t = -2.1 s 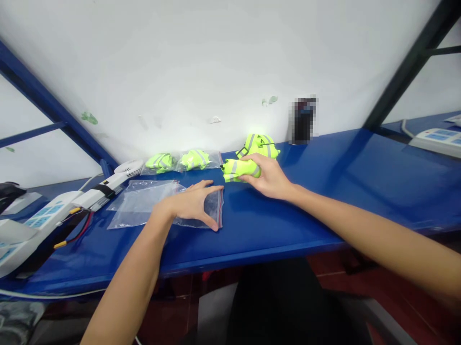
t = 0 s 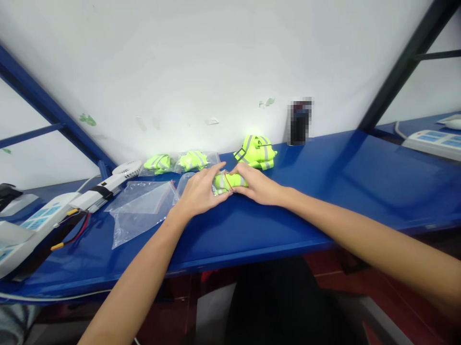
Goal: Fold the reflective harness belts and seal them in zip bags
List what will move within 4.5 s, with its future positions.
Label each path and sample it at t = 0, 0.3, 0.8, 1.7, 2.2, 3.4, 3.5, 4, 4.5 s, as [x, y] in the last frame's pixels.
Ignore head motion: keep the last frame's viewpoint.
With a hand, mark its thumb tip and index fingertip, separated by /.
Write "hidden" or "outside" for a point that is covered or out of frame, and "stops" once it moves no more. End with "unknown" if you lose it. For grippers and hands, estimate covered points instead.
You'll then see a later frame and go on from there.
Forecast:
neon yellow reflective harness belt: [229, 182] [230, 180] [228, 181] [221, 186] [217, 189] [214, 224] [215, 225] [221, 223] [237, 222]
clear zip bag: [194, 187] [195, 187] [198, 185] [198, 188] [200, 187] [217, 220] [219, 222] [221, 220] [237, 218]
left hand: [230, 191]/[227, 165] [229, 188]/[227, 165] [233, 193]/[233, 169] [228, 191]/[231, 176] [226, 191]/[233, 179] [207, 182]/[218, 181] [209, 184]/[221, 182] [225, 187]/[223, 183] [233, 197]/[234, 175]
right hand: [235, 189]/[232, 180] [243, 188]/[231, 176] [237, 187]/[232, 175] [238, 192]/[227, 181] [238, 203]/[225, 192] [243, 181]/[241, 187] [251, 164]/[246, 169] [237, 192]/[237, 188] [237, 189]/[230, 183]

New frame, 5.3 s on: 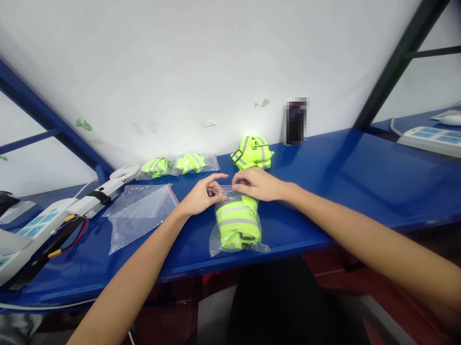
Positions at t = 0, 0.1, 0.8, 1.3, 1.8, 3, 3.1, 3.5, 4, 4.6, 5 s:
neon yellow reflective harness belt: [238, 223] [239, 222] [239, 223] [239, 223] [236, 224] [236, 235] [237, 236] [237, 236] [178, 168] [174, 151] [174, 151]
clear zip bag: [238, 220] [238, 220] [238, 219] [238, 220] [236, 220] [234, 230] [235, 230] [236, 230] [178, 166] [179, 149] [179, 149]
left hand: [229, 198]/[228, 178] [229, 197]/[228, 179] [218, 185]/[219, 174] [219, 184]/[218, 191] [221, 185]/[219, 191] [221, 190]/[219, 195] [221, 191]/[219, 196] [222, 191]/[220, 196] [219, 183]/[222, 188] [220, 185]/[224, 190] [217, 182]/[222, 181]
right hand: [234, 187]/[234, 189] [234, 184]/[232, 186] [223, 182]/[224, 188] [223, 182]/[226, 188] [219, 185]/[223, 190] [245, 191]/[252, 195] [250, 192]/[258, 196] [254, 193]/[270, 191] [208, 121]/[207, 129] [236, 137]/[234, 139] [252, 160]/[251, 161]

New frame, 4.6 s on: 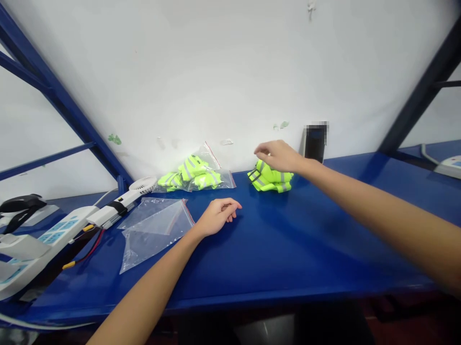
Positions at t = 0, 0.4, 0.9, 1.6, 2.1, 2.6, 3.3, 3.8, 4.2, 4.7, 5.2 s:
neon yellow reflective harness belt: [271, 179] [271, 183] [249, 210] [245, 234] [265, 251] [265, 261] [264, 273] [259, 270] [262, 270] [262, 272] [260, 273]
left hand: [239, 206]/[242, 210] [236, 201]/[240, 200] [241, 217]/[242, 188] [217, 190]/[224, 176] [241, 205]/[237, 190] [227, 188]/[229, 188] [232, 194]/[232, 190] [233, 192]/[243, 195] [238, 200]/[240, 193] [244, 207]/[240, 193] [242, 205]/[238, 192]
right hand: [258, 157]/[254, 159] [272, 181]/[269, 181] [259, 212]/[240, 193] [246, 199]/[242, 192] [253, 183]/[251, 213] [254, 209]/[238, 190] [249, 194]/[242, 200] [248, 199]/[241, 197] [248, 195]/[242, 191] [244, 203]/[239, 199] [244, 205]/[236, 199]

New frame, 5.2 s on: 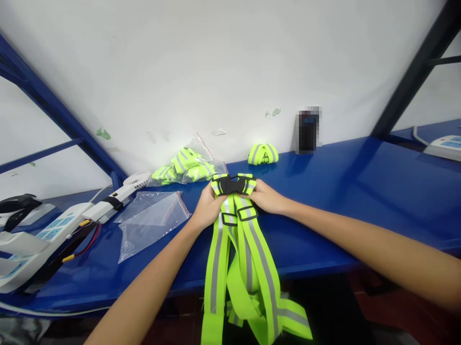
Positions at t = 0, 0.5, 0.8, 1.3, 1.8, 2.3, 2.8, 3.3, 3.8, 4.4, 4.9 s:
neon yellow reflective harness belt: [241, 251] [240, 252] [241, 252] [238, 252] [238, 249] [242, 247] [250, 245] [254, 244] [254, 247] [248, 244] [244, 241]
left hand: [233, 193]/[229, 182] [235, 194]/[234, 186] [237, 196]/[232, 185] [234, 195]/[230, 184] [223, 190]/[227, 183] [232, 192]/[229, 181] [237, 190]/[231, 183] [237, 197]/[231, 179] [233, 192]/[225, 176] [224, 183]/[223, 170] [228, 184]/[217, 168]
right hand: [234, 194]/[227, 188] [234, 194]/[229, 187] [234, 197]/[233, 171] [236, 199]/[228, 186] [234, 193]/[231, 167] [235, 189]/[241, 184] [237, 184]/[236, 177] [240, 184]/[234, 177] [237, 190]/[232, 182] [245, 190]/[241, 164] [246, 193]/[237, 162]

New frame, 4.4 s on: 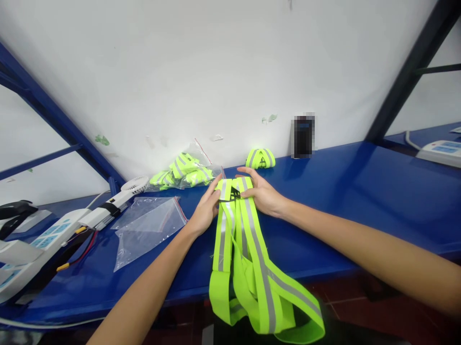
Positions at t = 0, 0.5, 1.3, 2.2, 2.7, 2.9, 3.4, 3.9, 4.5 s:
neon yellow reflective harness belt: [245, 249] [241, 246] [239, 245] [238, 245] [241, 232] [245, 227] [241, 220] [237, 210] [234, 242]
left hand: [221, 188]/[221, 174] [225, 189]/[215, 173] [227, 192]/[220, 180] [234, 200]/[225, 179] [232, 203]/[233, 189] [234, 208]/[241, 213] [238, 208]/[224, 211] [227, 210]/[228, 182] [236, 202]/[238, 201]
right hand: [242, 195]/[238, 169] [243, 198]/[235, 167] [235, 203]/[233, 165] [237, 191]/[233, 173] [249, 174]/[248, 158] [255, 169]/[254, 154] [258, 169]/[259, 154] [261, 163]/[266, 150] [240, 189]/[239, 171]

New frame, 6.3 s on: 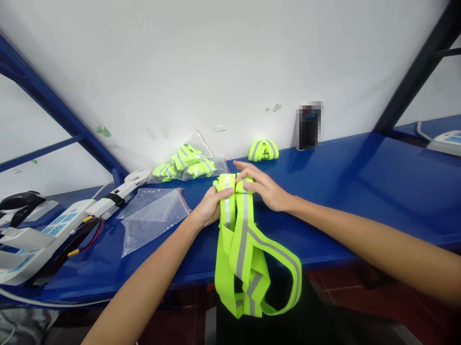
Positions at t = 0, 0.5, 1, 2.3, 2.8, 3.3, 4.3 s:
neon yellow reflective harness belt: [240, 238] [245, 231] [244, 229] [240, 217] [238, 211] [235, 202] [237, 189]
left hand: [236, 190]/[239, 182] [235, 189]/[229, 178] [228, 181]/[226, 177] [229, 188]/[223, 176] [227, 194]/[220, 167] [232, 193]/[223, 169] [222, 189]/[227, 177]
right hand: [244, 187]/[237, 184] [239, 188]/[233, 173] [242, 186]/[232, 175] [237, 194]/[233, 173] [238, 178]/[233, 165] [238, 187]/[232, 171] [245, 169]/[240, 159]

